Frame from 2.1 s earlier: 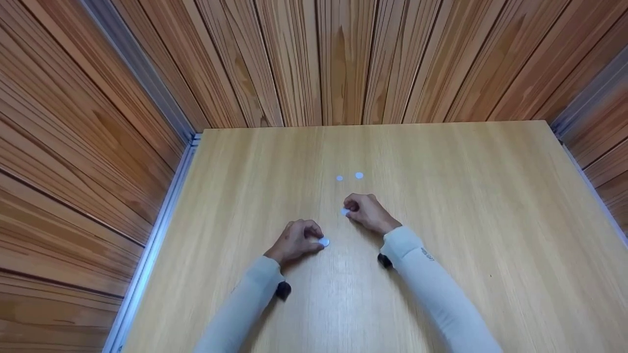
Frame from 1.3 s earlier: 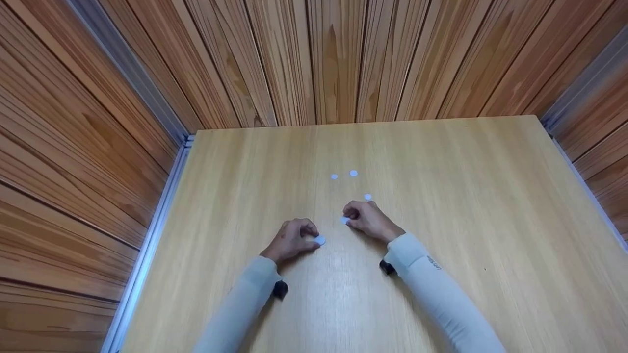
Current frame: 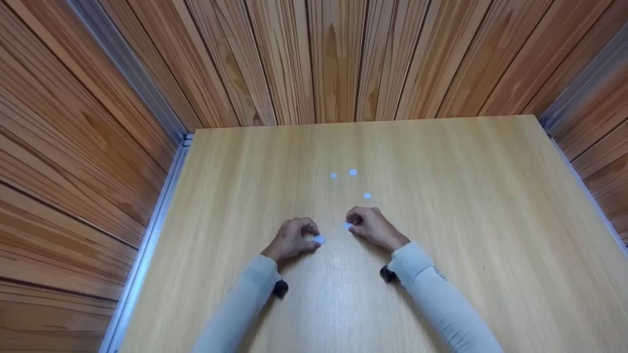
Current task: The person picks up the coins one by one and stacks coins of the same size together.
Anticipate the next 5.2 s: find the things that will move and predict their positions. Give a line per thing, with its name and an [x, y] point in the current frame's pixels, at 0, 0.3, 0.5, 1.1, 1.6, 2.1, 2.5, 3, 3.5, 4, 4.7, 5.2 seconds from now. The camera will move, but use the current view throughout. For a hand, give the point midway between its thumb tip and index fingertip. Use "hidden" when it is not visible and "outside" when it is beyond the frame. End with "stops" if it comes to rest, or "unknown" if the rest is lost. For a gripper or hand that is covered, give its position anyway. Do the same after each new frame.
large silver coin: [348, 227] [348, 227] [349, 227] [348, 230] [348, 234] [348, 238] stops
left hand: [324, 239] [324, 239] [324, 239] [324, 238] [324, 239] [323, 239] [323, 239] [324, 238] [326, 238] [333, 239] [344, 242] [347, 241]
right hand: [351, 225] [351, 227] [352, 227] [352, 230] [352, 233] [352, 238] stops

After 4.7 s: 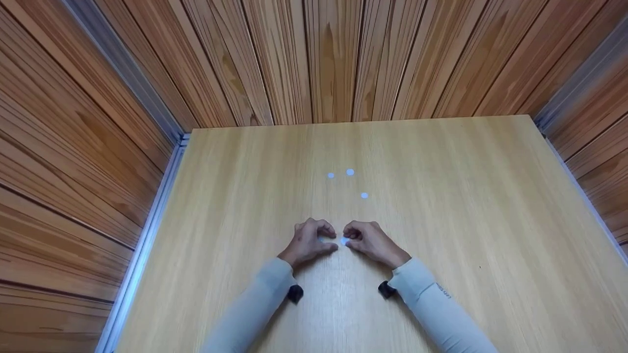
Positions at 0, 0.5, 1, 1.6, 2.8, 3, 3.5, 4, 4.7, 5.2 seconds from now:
right hand: [349, 240] [348, 241] [349, 241] [348, 241] [348, 240] [348, 240] [348, 240] [351, 235] [356, 220] [360, 210]

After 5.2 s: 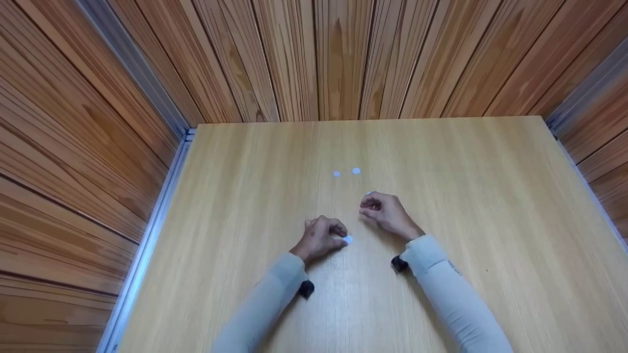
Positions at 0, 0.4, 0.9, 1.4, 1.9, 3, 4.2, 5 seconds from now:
right hand: [366, 210] [366, 199] [366, 186] [366, 176] [367, 171] [362, 169] stops

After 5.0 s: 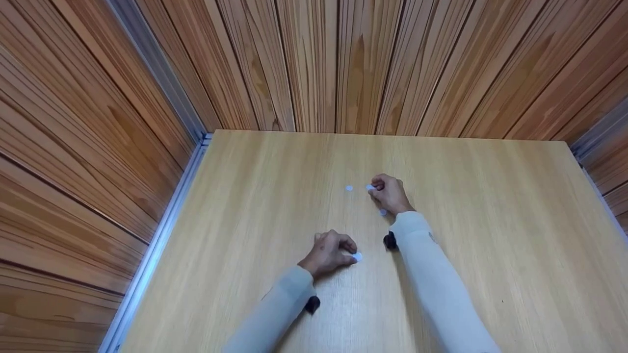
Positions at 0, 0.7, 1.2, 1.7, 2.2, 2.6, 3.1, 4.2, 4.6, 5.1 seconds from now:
large silver coin: [370, 187] [372, 189] [376, 191] [375, 199] [373, 205] [370, 215] [369, 226] [369, 244] [366, 250] [365, 255]
right hand: [375, 187] [378, 188] [383, 192] [381, 200] [379, 206] [376, 216] [375, 226] [374, 245] [371, 251] [369, 256]

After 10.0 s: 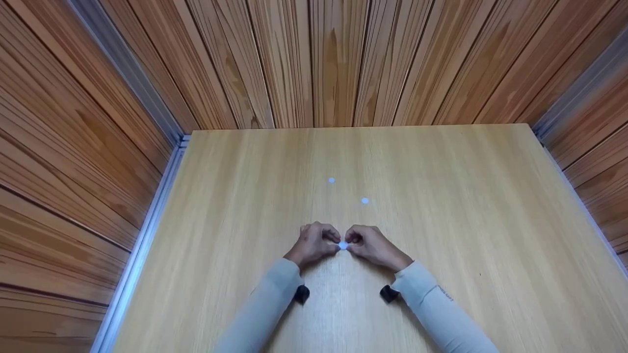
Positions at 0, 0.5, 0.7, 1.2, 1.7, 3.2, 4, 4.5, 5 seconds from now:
right hand: [350, 245] [351, 246] [351, 246] [351, 246] [351, 246] [367, 216] [365, 197] [354, 191] [346, 187]

